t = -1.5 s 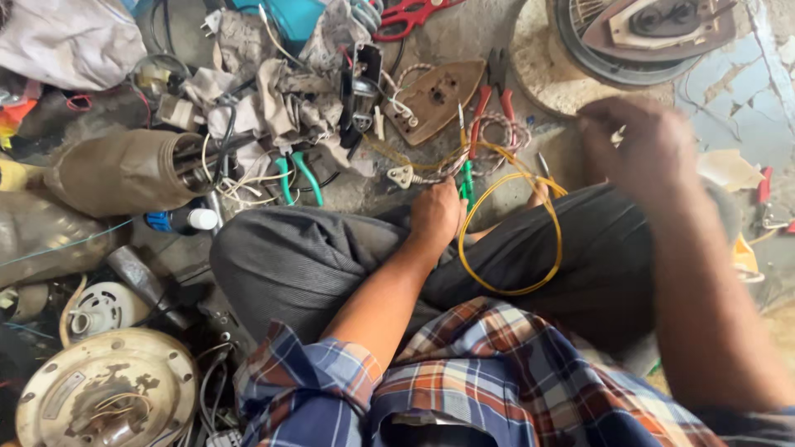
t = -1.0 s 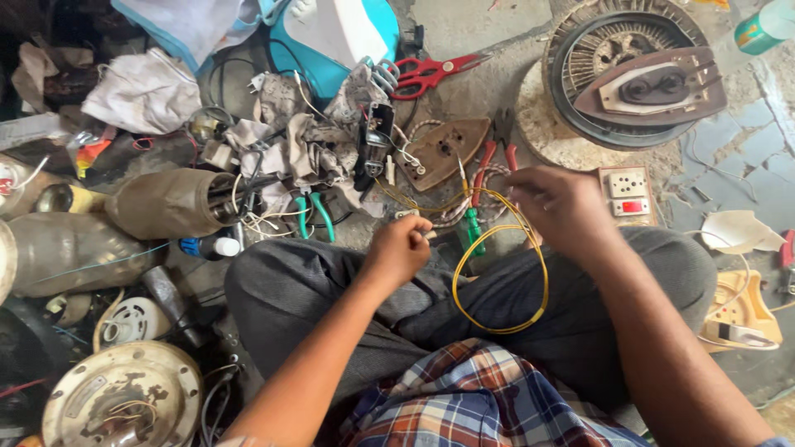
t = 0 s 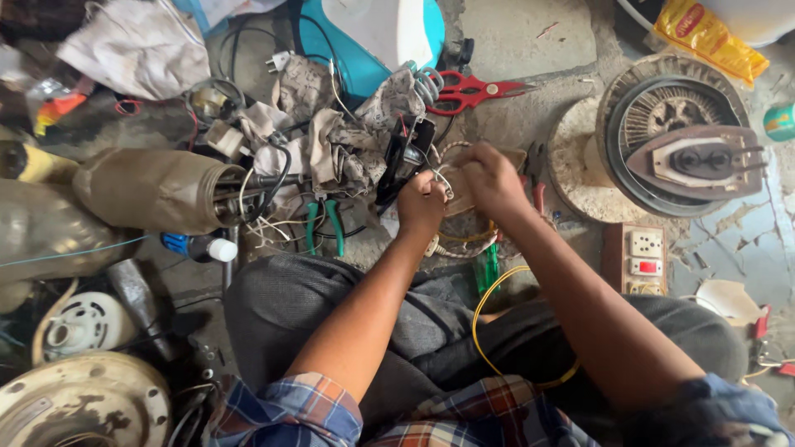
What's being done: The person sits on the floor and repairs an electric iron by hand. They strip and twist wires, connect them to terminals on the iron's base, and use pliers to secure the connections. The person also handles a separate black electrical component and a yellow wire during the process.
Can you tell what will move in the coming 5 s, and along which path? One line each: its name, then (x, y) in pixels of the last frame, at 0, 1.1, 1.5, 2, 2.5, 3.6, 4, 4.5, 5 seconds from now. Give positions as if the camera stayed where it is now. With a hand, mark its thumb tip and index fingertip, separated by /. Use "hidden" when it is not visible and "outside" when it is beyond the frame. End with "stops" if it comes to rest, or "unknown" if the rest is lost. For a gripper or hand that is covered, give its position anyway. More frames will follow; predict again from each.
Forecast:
black plastic iron handle: (404, 156) (404, 156) (404, 156) (404, 156) (404, 156) (399, 152) (410, 139) (414, 139) (417, 136)
left hand: (442, 186)/(445, 187) (437, 181)/(435, 176) (432, 181)/(433, 175) (432, 183)/(433, 172) (430, 185)/(434, 163) (416, 171)/(418, 149) (418, 148)/(425, 143) stops
right hand: (468, 163)/(460, 155) (440, 174)/(446, 166) (446, 173)/(450, 182) (449, 177)/(455, 171) (437, 165)/(447, 170) (439, 153)/(446, 155) (455, 147)/(452, 147) (444, 151)/(443, 146) (464, 157)/(454, 143)

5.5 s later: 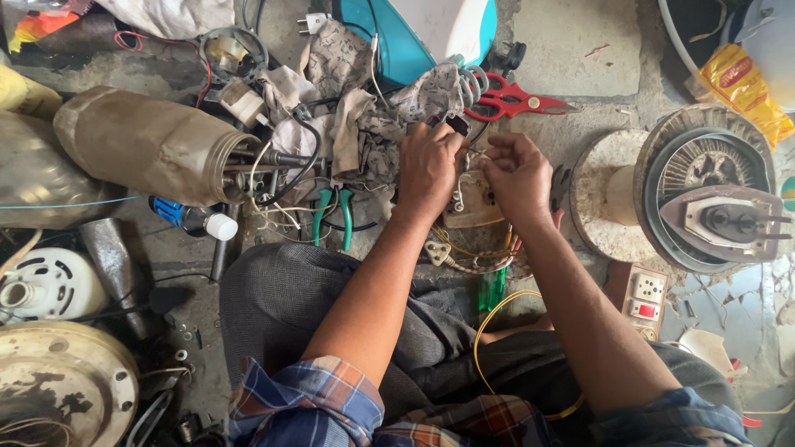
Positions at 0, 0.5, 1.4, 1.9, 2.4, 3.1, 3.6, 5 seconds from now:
left hand: (459, 148)/(462, 145) (461, 151)/(464, 148) (450, 147)/(457, 142) (450, 147)/(460, 143) (457, 147)/(459, 145) (449, 147)/(452, 144) (442, 146)/(447, 140) (453, 148)/(461, 144)
right hand: (482, 162)/(490, 142) (485, 159)/(489, 137) (487, 155)/(488, 149) (482, 154)/(483, 151) (476, 154)/(477, 149) (470, 157)/(472, 153) (468, 157)/(471, 153) (472, 152)/(482, 155)

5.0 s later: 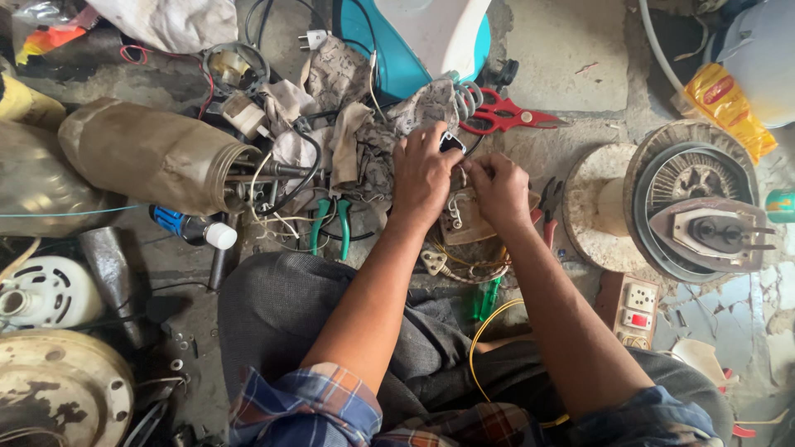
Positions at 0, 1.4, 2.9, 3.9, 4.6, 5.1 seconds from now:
black plastic iron handle: (448, 148) (419, 169) stops
left hand: (448, 160)/(455, 156) (451, 204)/(447, 199) (461, 192)/(461, 184) stops
right hand: (466, 164)/(475, 167) (461, 182)/(465, 176) (469, 198)/(465, 183) (480, 192)/(471, 177) (474, 202)/(469, 180) (476, 185)/(481, 182)

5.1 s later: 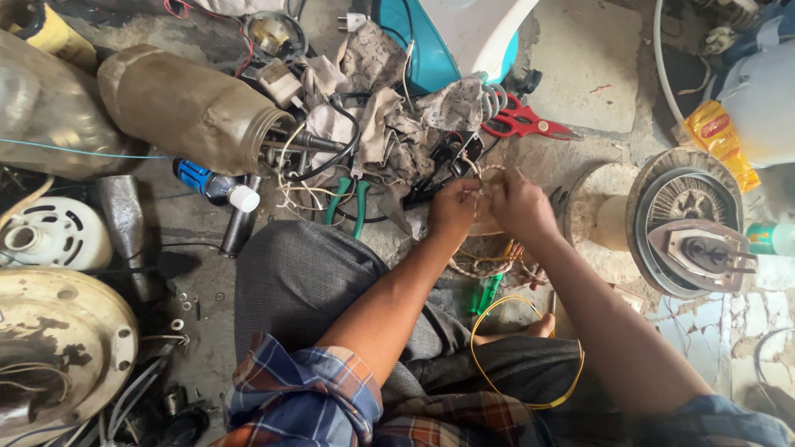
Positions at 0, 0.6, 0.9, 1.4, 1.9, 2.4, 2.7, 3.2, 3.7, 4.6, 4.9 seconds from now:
black plastic iron handle: (442, 165) (442, 165) (442, 165) (442, 165) (442, 165) (442, 165) (442, 165) (442, 165) (442, 165) (464, 147) (464, 148)
left hand: (477, 195)/(481, 186) (479, 193)/(482, 186) (479, 197)/(482, 192) (477, 194)/(483, 186) (477, 195)/(482, 188) (476, 194)/(483, 190) (476, 195)/(481, 191) (483, 188)/(478, 190) (481, 187)/(476, 188) (468, 153)/(458, 131) (467, 152)/(456, 133)
right hand: (494, 189)/(498, 188) (494, 189)/(497, 185) (488, 191)/(495, 186) (492, 199)/(493, 187) (491, 176)/(492, 192) (483, 198)/(490, 190) (488, 179)/(491, 189) (512, 194)/(512, 193) (467, 161)/(478, 168) (480, 174)/(482, 173) (476, 179)/(480, 177)

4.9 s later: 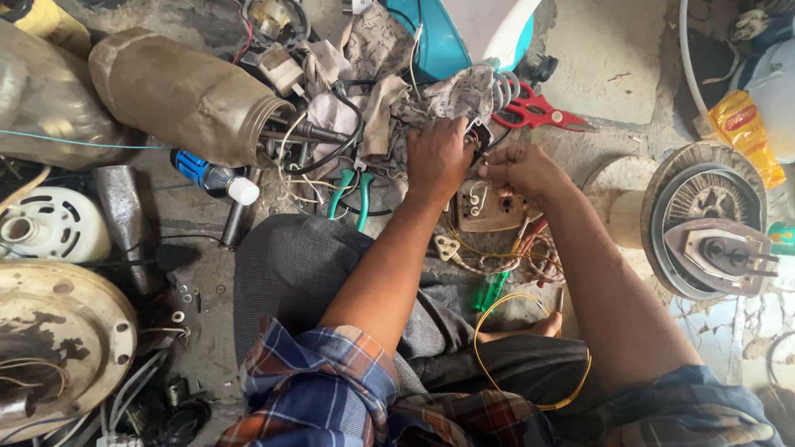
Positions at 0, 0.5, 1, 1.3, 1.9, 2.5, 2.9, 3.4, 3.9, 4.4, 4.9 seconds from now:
black plastic iron handle: (470, 142) (442, 153) (442, 153) (442, 153) (442, 153) (442, 153) (442, 153) (442, 153) (442, 153) (452, 146) (480, 163)
braided power cord with plug: (504, 221) (500, 218) (498, 219) (498, 217) (498, 216) (496, 216) (495, 215) (496, 214) (496, 214) (506, 244) (506, 244)
left hand: (472, 146)/(462, 126) (482, 182)/(471, 170) (482, 180)/(475, 181) (481, 176)/(475, 180) (473, 186)/(462, 165) (475, 184)/(457, 156) (468, 194)/(454, 171) (468, 190)/(457, 174) (465, 190)/(458, 176) (452, 175)/(451, 164) (468, 150)/(445, 153)
right hand: (482, 173)/(486, 171) (482, 165)/(482, 165) (480, 157)/(479, 151) (479, 162)/(481, 157) (473, 168)/(475, 164) (471, 170)/(475, 159) (471, 169)/(472, 157) (471, 168)/(475, 159) (472, 170)/(470, 163) (533, 176)/(538, 166) (541, 254)/(546, 237)

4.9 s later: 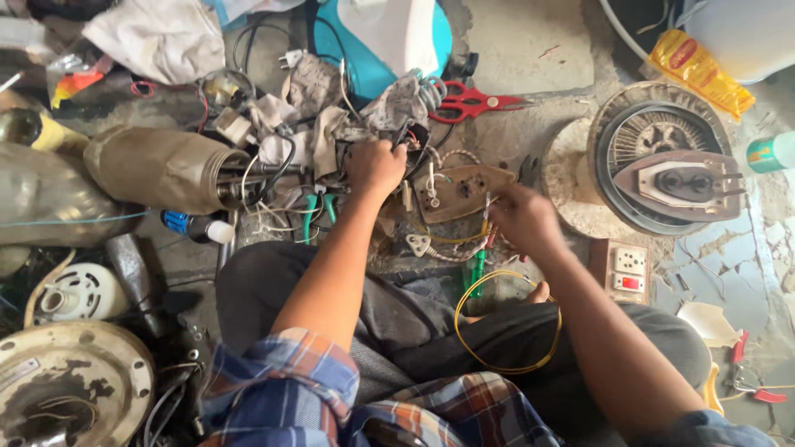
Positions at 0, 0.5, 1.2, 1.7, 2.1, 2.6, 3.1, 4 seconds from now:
black plastic iron handle: (405, 149) (410, 150) (410, 152) (418, 159) (423, 161) (426, 161) stops
left hand: (405, 144)/(389, 153) (411, 154)/(395, 152) (416, 167)/(411, 143) (421, 179)/(420, 159) (422, 166)/(421, 161) (419, 172)/(420, 159) (428, 164)/(426, 158) (424, 148)/(420, 144)
right hand: (495, 214)/(498, 198) (442, 220)/(442, 211) (427, 187)/(421, 179) (423, 177)/(422, 182) (425, 177)/(425, 180) (435, 171)/(433, 182) (435, 170)/(433, 181) (437, 178)/(436, 171)

